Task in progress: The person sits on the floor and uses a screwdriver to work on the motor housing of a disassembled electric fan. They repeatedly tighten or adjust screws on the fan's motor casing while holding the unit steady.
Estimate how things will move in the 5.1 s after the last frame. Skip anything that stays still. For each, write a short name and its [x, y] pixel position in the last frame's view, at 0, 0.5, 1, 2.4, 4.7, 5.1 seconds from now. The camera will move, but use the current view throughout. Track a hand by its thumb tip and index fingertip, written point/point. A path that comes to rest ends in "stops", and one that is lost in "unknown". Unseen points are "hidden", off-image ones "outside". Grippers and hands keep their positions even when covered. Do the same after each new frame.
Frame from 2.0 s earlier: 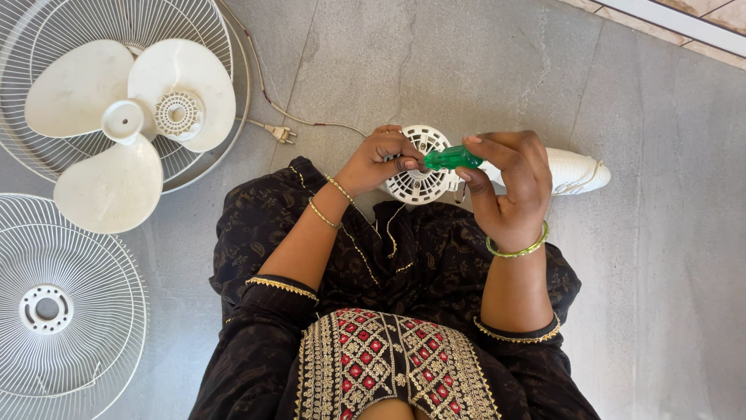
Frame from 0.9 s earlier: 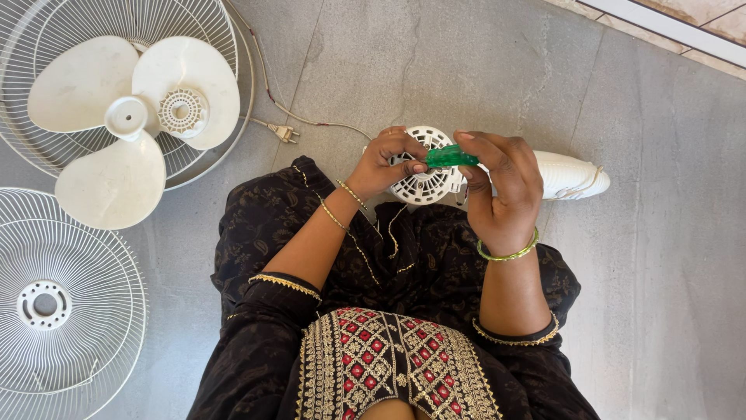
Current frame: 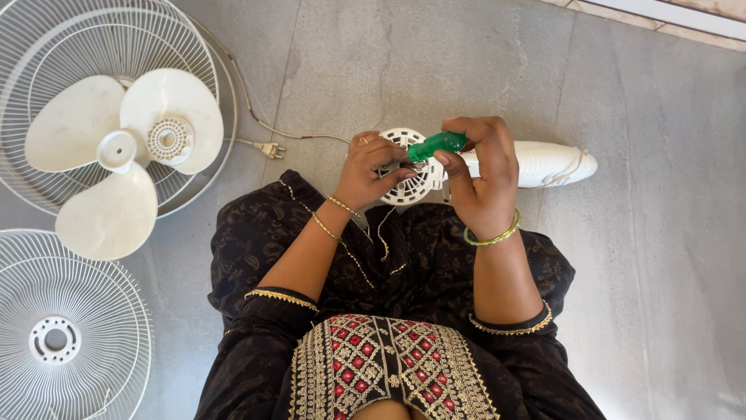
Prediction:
green-handled screwdriver: [427, 148] [577, 149] [540, 128] [468, 152] hidden hidden
white fan body with motor housing: [472, 165] [483, 166] [493, 167] [472, 194] [462, 178] [461, 179]
left hand: [412, 177]/[405, 163] [423, 189]/[412, 139] [418, 179]/[413, 151] [380, 149]/[383, 145] [389, 134]/[385, 126] [390, 138]/[384, 133]
right hand: [441, 148]/[458, 126] [603, 131]/[634, 120] [565, 111]/[584, 93] [444, 157]/[472, 166] [612, 134]/[628, 127] [591, 143]/[595, 135]

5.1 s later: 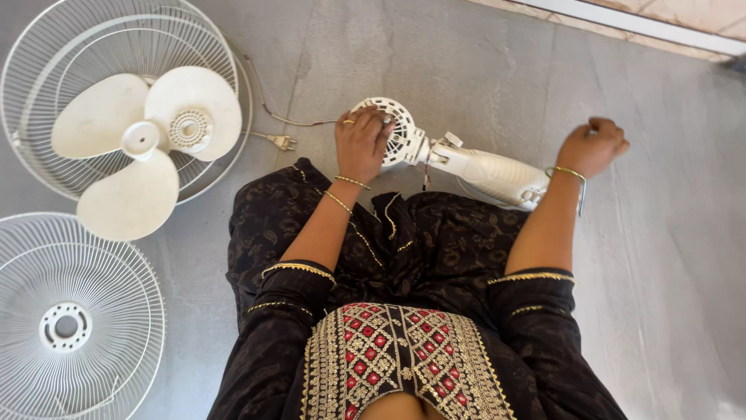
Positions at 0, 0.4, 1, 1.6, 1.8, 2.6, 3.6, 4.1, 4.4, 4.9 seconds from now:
green-handled screwdriver: hidden [615, 150] [602, 166] [589, 183] [588, 178] hidden hidden hidden [542, 202] [534, 188]
white fan body with motor housing: [460, 162] [466, 151] [459, 128] [469, 107] [467, 103] [462, 121] [441, 130] [443, 126] [426, 131] [404, 133]
left hand: [390, 125]/[384, 120] [378, 111]/[371, 112] [362, 73]/[354, 74] [336, 60]/[336, 60] [324, 59]/[326, 54] [351, 82]/[347, 72] [357, 148]/[294, 103] [368, 127]/[307, 75] [350, 114]/[295, 71] [330, 105]/[273, 60]
right hand: [589, 129]/[593, 120] [626, 131]/[629, 122] [595, 136]/[595, 156] [593, 140]/[623, 113] [601, 133]/[628, 110] [599, 109]/[590, 135] [558, 133]/[541, 163] [555, 139]/[534, 166] [533, 141]/[521, 167] [521, 142]/[510, 157]

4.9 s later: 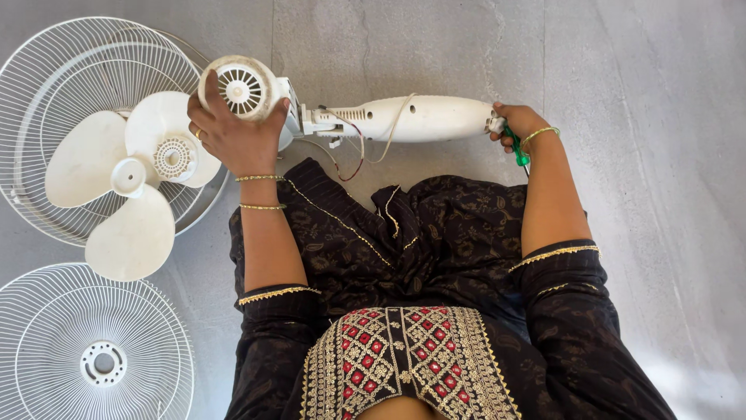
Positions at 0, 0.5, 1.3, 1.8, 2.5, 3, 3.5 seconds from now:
green-handled screwdriver: [519, 152] [515, 157] [516, 138] [521, 137] [504, 139] stops
white fan body with motor housing: [366, 120] [370, 120] [357, 110] [349, 106] [357, 101] [360, 105] [364, 104]
left hand: [281, 105]/[208, 72] [294, 96]/[230, 60] [246, 117]/[187, 98] [234, 93]/[180, 69] [259, 82]/[199, 68] [288, 77]/[227, 56] [295, 82]/[235, 57]
right hand: [497, 105]/[489, 123] [502, 113]/[487, 117] [519, 86]/[503, 75] [517, 104]/[498, 78] [505, 98]/[489, 84] [497, 102]/[492, 103] [496, 103]/[492, 106]

